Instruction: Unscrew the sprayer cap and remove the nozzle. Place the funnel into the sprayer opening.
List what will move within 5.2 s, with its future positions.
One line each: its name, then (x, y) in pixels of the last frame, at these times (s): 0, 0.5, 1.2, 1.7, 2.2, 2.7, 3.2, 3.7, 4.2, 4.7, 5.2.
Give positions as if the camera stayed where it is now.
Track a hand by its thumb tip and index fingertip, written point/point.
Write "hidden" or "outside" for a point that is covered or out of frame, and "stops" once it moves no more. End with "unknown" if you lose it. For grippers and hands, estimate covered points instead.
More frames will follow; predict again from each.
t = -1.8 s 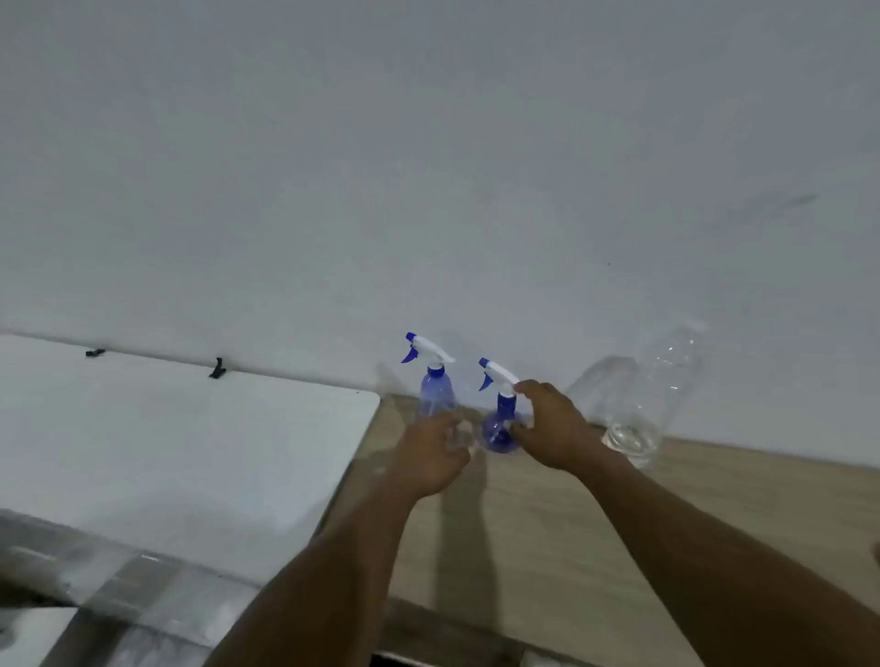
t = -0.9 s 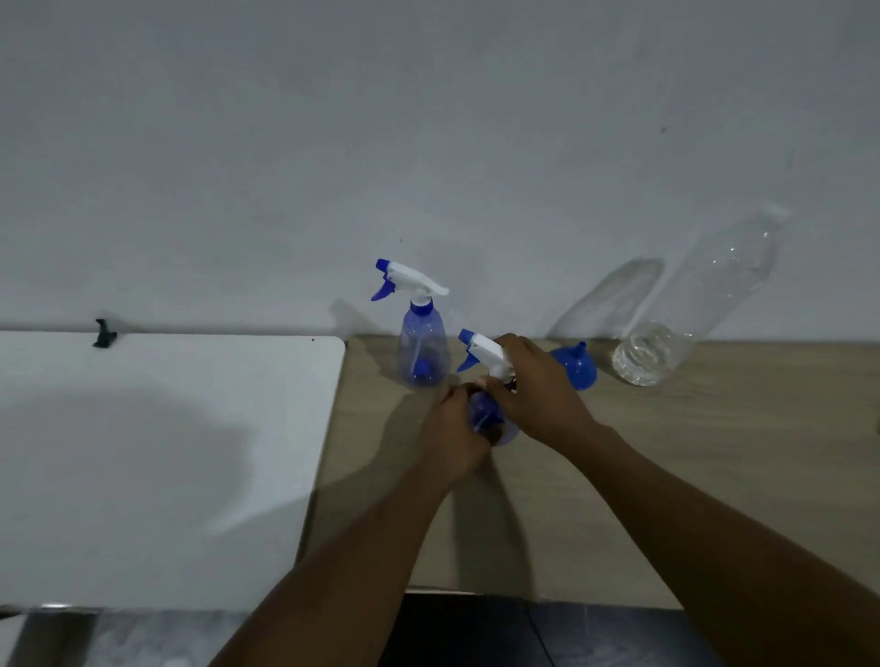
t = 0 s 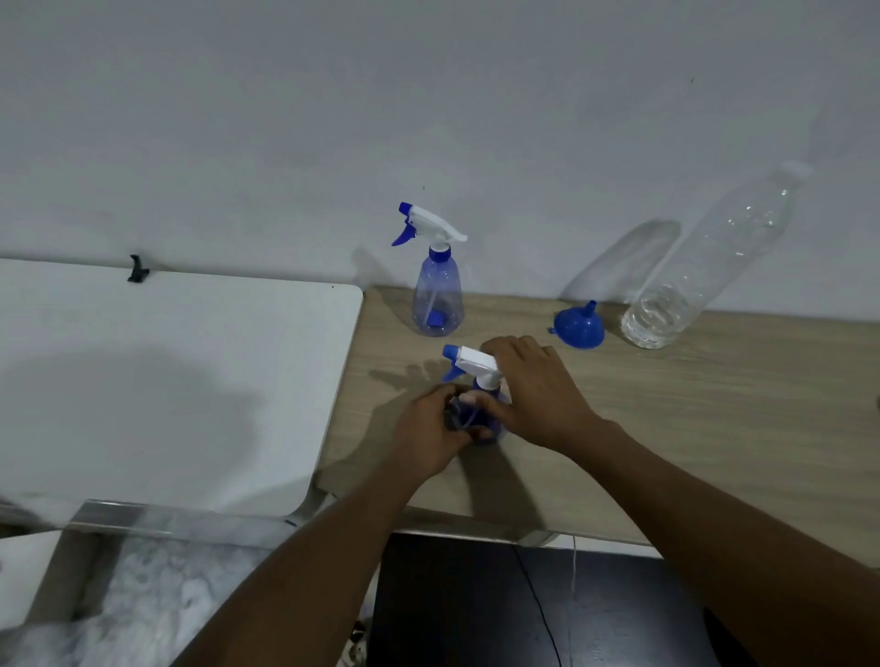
white spray nozzle with light blue trigger: (473, 364) (473, 359) (551, 269) (580, 394) (589, 405) stops
blue plastic funnel: (579, 326) (579, 326) (579, 326) (579, 326) (567, 321) (530, 313) (489, 358) (493, 369) stops
large clear plastic water bottle: (715, 259) (715, 259) (715, 259) (715, 259) (715, 259) (715, 259) (715, 259) (715, 259) (715, 259) (719, 261) (733, 284)
small white bottle cap: (796, 169) (796, 169) (796, 169) (796, 169) (796, 169) (796, 169) (796, 169) (796, 169) (796, 169) (796, 169) (805, 198)
left hand: (486, 432)/(472, 394) (491, 436)/(471, 396) (490, 434)/(470, 392) (490, 434)/(468, 390) (491, 434)/(470, 390) (490, 434)/(470, 389) (488, 432)/(471, 394) (498, 438)/(467, 384) (540, 490)/(526, 471) (725, 335)/(664, 278) (752, 332)/(688, 285)
right hand: (469, 398)/(481, 358) (481, 406)/(467, 344) (555, 290)/(559, 282) (591, 399)/(593, 416) (564, 338)/(577, 308) (511, 312)/(537, 289) (484, 393)/(506, 336) (496, 427)/(534, 335) (607, 430)/(636, 377) (769, 179)/(790, 146) (767, 198)/(787, 197)

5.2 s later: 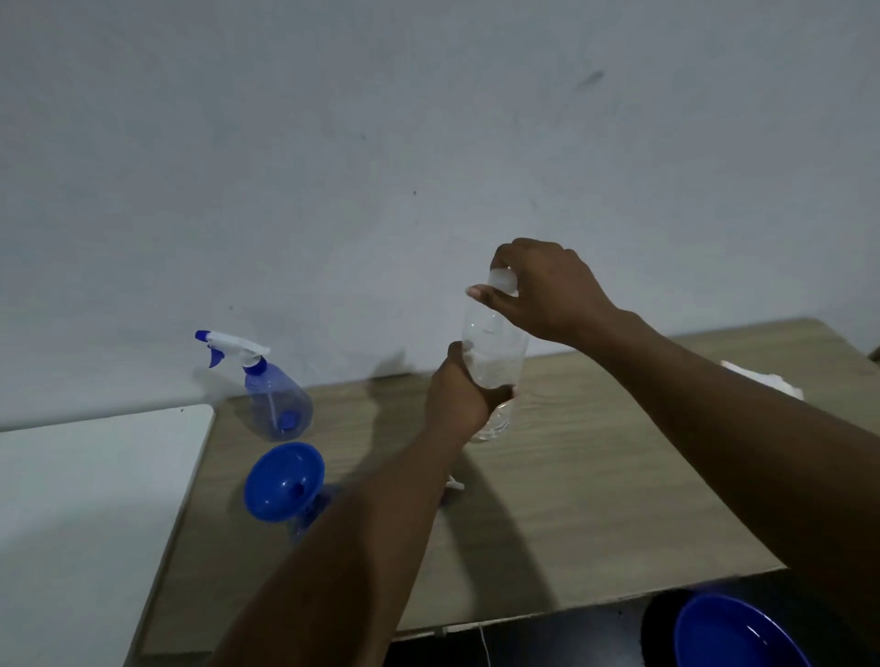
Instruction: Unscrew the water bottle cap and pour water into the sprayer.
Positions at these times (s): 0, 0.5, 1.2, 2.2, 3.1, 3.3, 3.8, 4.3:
round blue spray bottle: (314, 509) (314, 509) (314, 509) (314, 509) (314, 509) (319, 519) (325, 519) (330, 517)
large clear plastic water bottle: (494, 352) (487, 456) (496, 453) (500, 460) (426, 498) (417, 500) (423, 489) (424, 480)
small white bottle cap: (502, 279) (511, 367) (516, 376) (564, 522) stops
left hand: (528, 388)/(480, 352) (519, 486)/(494, 429) (504, 501)/(494, 432) (498, 532)/(488, 447) (310, 556)/(273, 530) (326, 552)/(314, 514) (324, 550)/(313, 507) (328, 546)/(317, 502)
right hand: (468, 286)/(499, 277) (477, 374)/(503, 365) (491, 396)/(488, 353) (557, 504)/(571, 466) (415, 501)/(425, 429) (408, 505)/(402, 434) (415, 490)/(400, 427) (417, 481)/(397, 419)

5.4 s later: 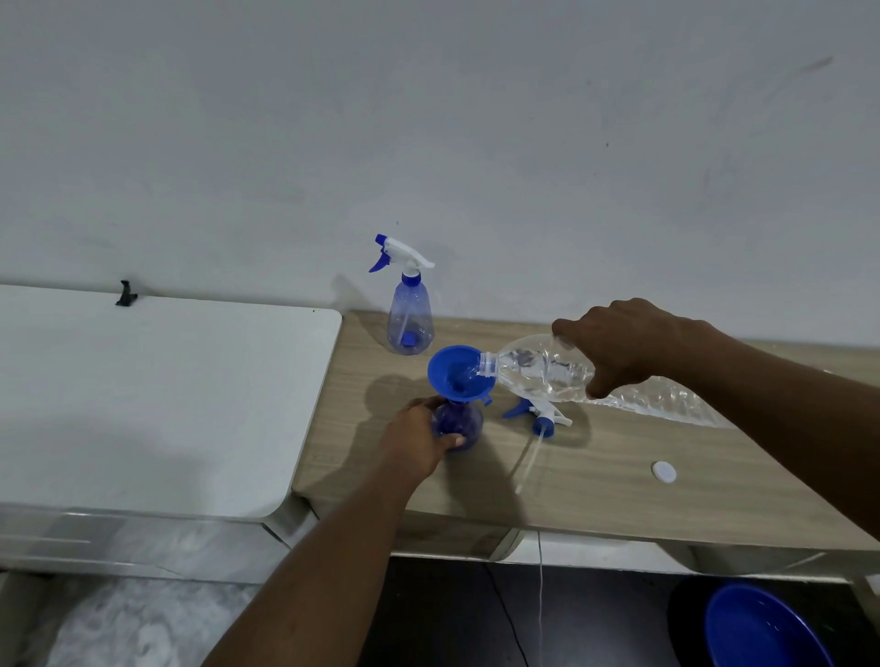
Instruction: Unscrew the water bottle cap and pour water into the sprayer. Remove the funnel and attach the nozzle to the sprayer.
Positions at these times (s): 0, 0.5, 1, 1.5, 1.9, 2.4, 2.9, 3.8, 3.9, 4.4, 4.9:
white spray nozzle with light blue trigger: (542, 411) (542, 411) (542, 411) (542, 411) (542, 411) (542, 411) (542, 411) (514, 388) (514, 381) (500, 272) (458, 330)
blue plastic funnel: (461, 374) (461, 374) (461, 374) (461, 374) (457, 375) (491, 353) (517, 458) (511, 463) stops
large clear plastic water bottle: (605, 378) (598, 397) (618, 362) (632, 361) stops
right hand: (585, 388)/(565, 334) (572, 408)/(567, 351) (589, 378)/(639, 340) (642, 378)/(700, 372) (443, 410)/(457, 337) (478, 383)/(489, 328) (498, 481)/(538, 444) (507, 413)/(522, 392) (509, 401)/(520, 387) (476, 281)/(494, 270) (433, 352)/(448, 335)

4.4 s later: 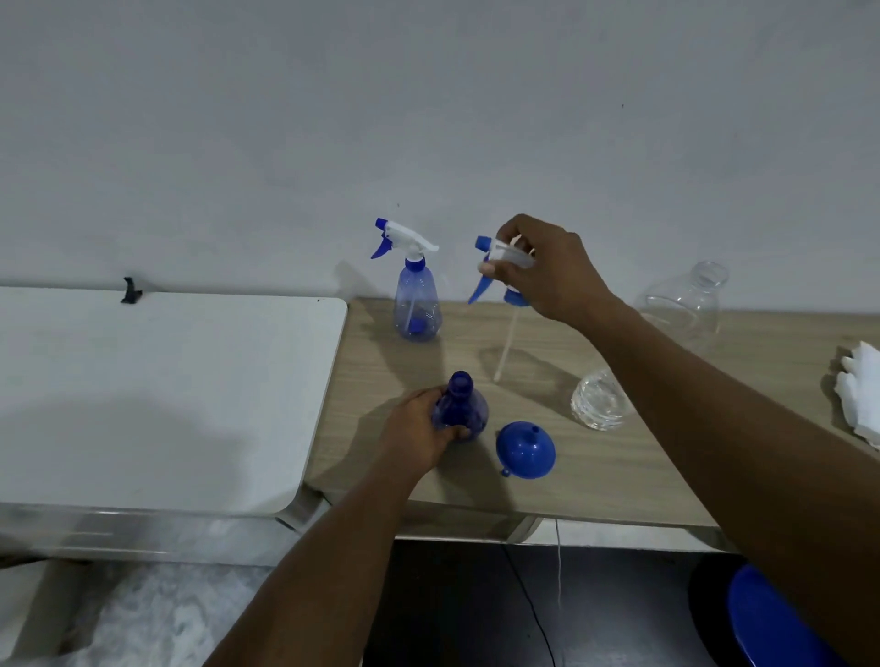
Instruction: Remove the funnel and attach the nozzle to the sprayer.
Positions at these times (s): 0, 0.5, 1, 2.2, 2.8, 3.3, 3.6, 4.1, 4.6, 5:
round blue spray bottle: (459, 410) (461, 410) (458, 414) (458, 414) (470, 433) (541, 501) (551, 511) (549, 496) (495, 413) (512, 315)
white spray nozzle with light blue trigger: (503, 261) (457, 332) (437, 359) (441, 360) (453, 357) (469, 422) (470, 429) (465, 419) (474, 320) (510, 255)
left hand: (468, 432)/(453, 392) (469, 427)/(452, 387) (464, 432)/(449, 393) (463, 432)/(451, 398) (471, 446)/(461, 403) (358, 432)/(361, 414) (367, 435)/(366, 411) (368, 432)/(369, 410) (388, 402)/(388, 379) (425, 358)/(425, 332)
right hand: (482, 264)/(501, 252) (439, 342)/(454, 323) (450, 379)/(445, 347) (452, 388)/(455, 356) (443, 369)/(450, 359) (457, 424)/(456, 428) (459, 432)/(461, 429) (455, 423)/(458, 419) (472, 327)/(487, 331) (515, 270)/(522, 263)

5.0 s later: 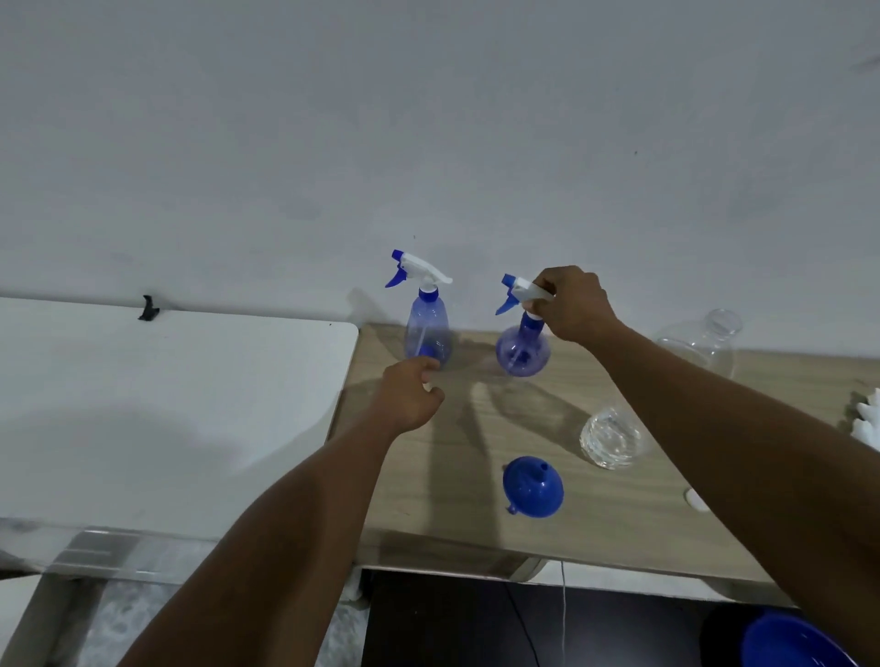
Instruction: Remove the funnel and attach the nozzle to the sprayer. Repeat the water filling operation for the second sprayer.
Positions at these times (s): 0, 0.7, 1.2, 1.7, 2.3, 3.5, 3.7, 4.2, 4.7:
tapered blue spray bottle: (428, 330) (429, 324) (455, 364) (453, 422) (452, 430) (449, 425) (433, 426) (422, 426) (425, 426)
white spray nozzle with dark blue trigger: (418, 271) (421, 263) (444, 297) (439, 358) (436, 368) (469, 267) (524, 231) (482, 459) (509, 486)
blue plastic funnel: (532, 485) (532, 485) (532, 485) (532, 485) (532, 485) (532, 485) (532, 485) (532, 485) (545, 498)
left hand: (435, 388)/(436, 362) (446, 323)/(409, 308) (462, 358)/(444, 334) (465, 413)/(444, 392) (464, 426)/(444, 395) (458, 430)/(437, 392) (446, 429)/(420, 392) (435, 429)/(410, 391) (437, 429)/(412, 393)
right hand: (528, 305)/(534, 299) (525, 296)/(539, 270) (442, 319)/(449, 295) (443, 382)/(456, 364) (439, 400)/(447, 357) (490, 275)/(494, 281) (539, 242)/(545, 248) (500, 457)/(493, 443) (515, 504)/(522, 448)

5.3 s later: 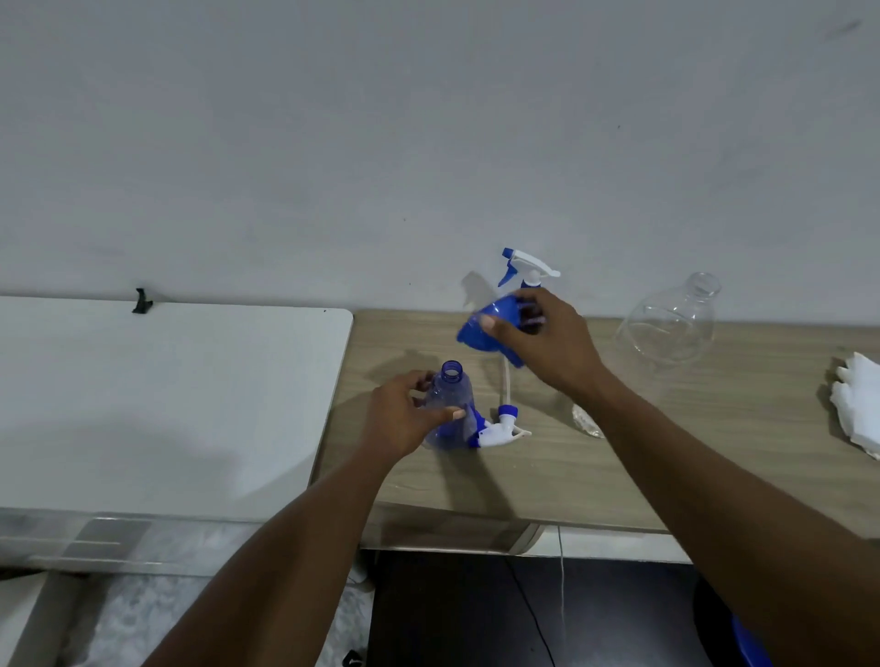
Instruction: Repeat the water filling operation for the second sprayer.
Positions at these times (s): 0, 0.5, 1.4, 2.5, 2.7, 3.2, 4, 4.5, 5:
blue plastic funnel: (495, 329) (455, 331) (464, 349) stops
large clear plastic water bottle: (652, 351) (652, 351) (652, 351) (636, 385) (633, 377) (636, 372) (634, 363) stops
right hand: (484, 320)/(505, 303) (457, 350)/(481, 312) (596, 384)/(649, 390) (594, 392)/(593, 336) (597, 390)/(593, 334) (597, 383)/(592, 330) (598, 379)/(591, 326) (598, 375)/(588, 322) (603, 374)/(595, 320)

